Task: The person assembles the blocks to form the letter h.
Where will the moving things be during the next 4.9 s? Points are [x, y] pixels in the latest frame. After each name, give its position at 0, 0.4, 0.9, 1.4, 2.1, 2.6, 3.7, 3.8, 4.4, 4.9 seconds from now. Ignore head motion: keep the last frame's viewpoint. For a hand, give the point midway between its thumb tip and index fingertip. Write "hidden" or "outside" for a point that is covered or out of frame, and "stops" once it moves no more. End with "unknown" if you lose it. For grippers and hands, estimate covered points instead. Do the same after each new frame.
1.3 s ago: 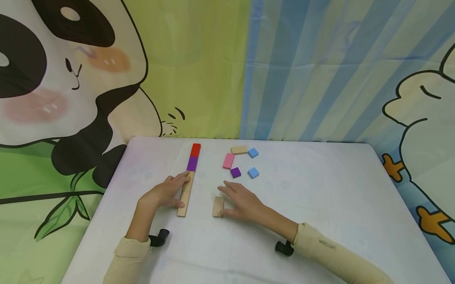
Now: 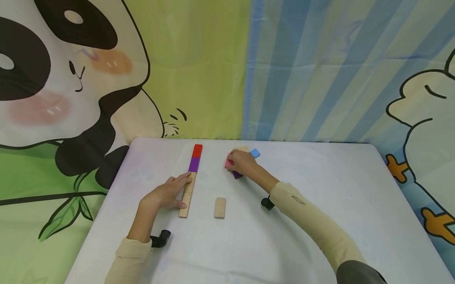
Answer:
pink rectangular block: [229, 163] [229, 162] [221, 184] [223, 189] stops
right hand: [226, 167] [226, 167] [217, 187] [218, 193] [218, 194] [218, 194] [223, 189] [224, 189] [230, 165] [234, 157]

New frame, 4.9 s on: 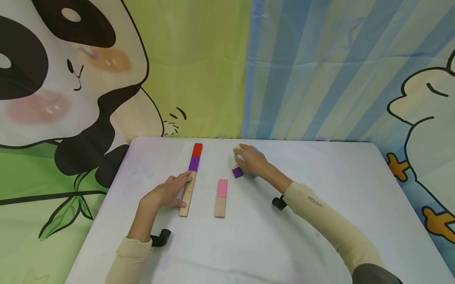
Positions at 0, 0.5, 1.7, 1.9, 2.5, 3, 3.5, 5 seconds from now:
plain wooden rectangular block: [240, 149] [236, 148] [216, 160] [209, 164] stops
right hand: [233, 156] [232, 152] [211, 162] [204, 166] [199, 167] [199, 166] [198, 164] [221, 168]

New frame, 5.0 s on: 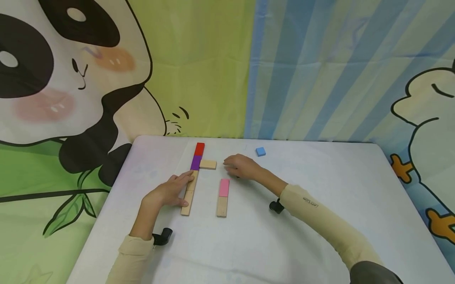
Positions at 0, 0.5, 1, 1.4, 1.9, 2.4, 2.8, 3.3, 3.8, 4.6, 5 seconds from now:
blue square block: [257, 172] [257, 172] [257, 173] [257, 173] [256, 173] [229, 165] [222, 165] stops
right hand: [224, 168] [256, 171] [255, 176] [254, 177] [252, 175] [224, 167] [216, 166] [214, 166] [214, 166] [215, 167] [225, 153]

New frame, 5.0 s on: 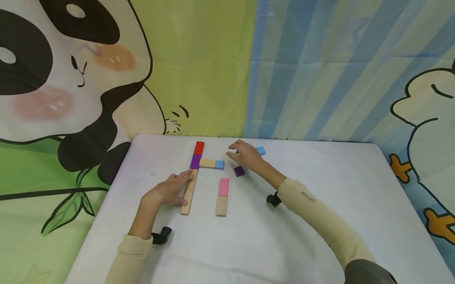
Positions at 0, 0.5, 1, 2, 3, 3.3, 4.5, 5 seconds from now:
blue square block: [261, 151] [261, 150] [260, 150] [260, 151] [228, 164] stops
right hand: [225, 152] [245, 145] [255, 151] [255, 153] [224, 164] [223, 166] [239, 173] [235, 172]

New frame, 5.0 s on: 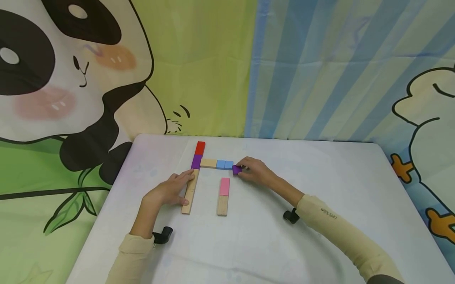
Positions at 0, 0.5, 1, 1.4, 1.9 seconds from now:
purple square block: [237, 170] [228, 172] stops
right hand: [236, 172] [226, 175] stops

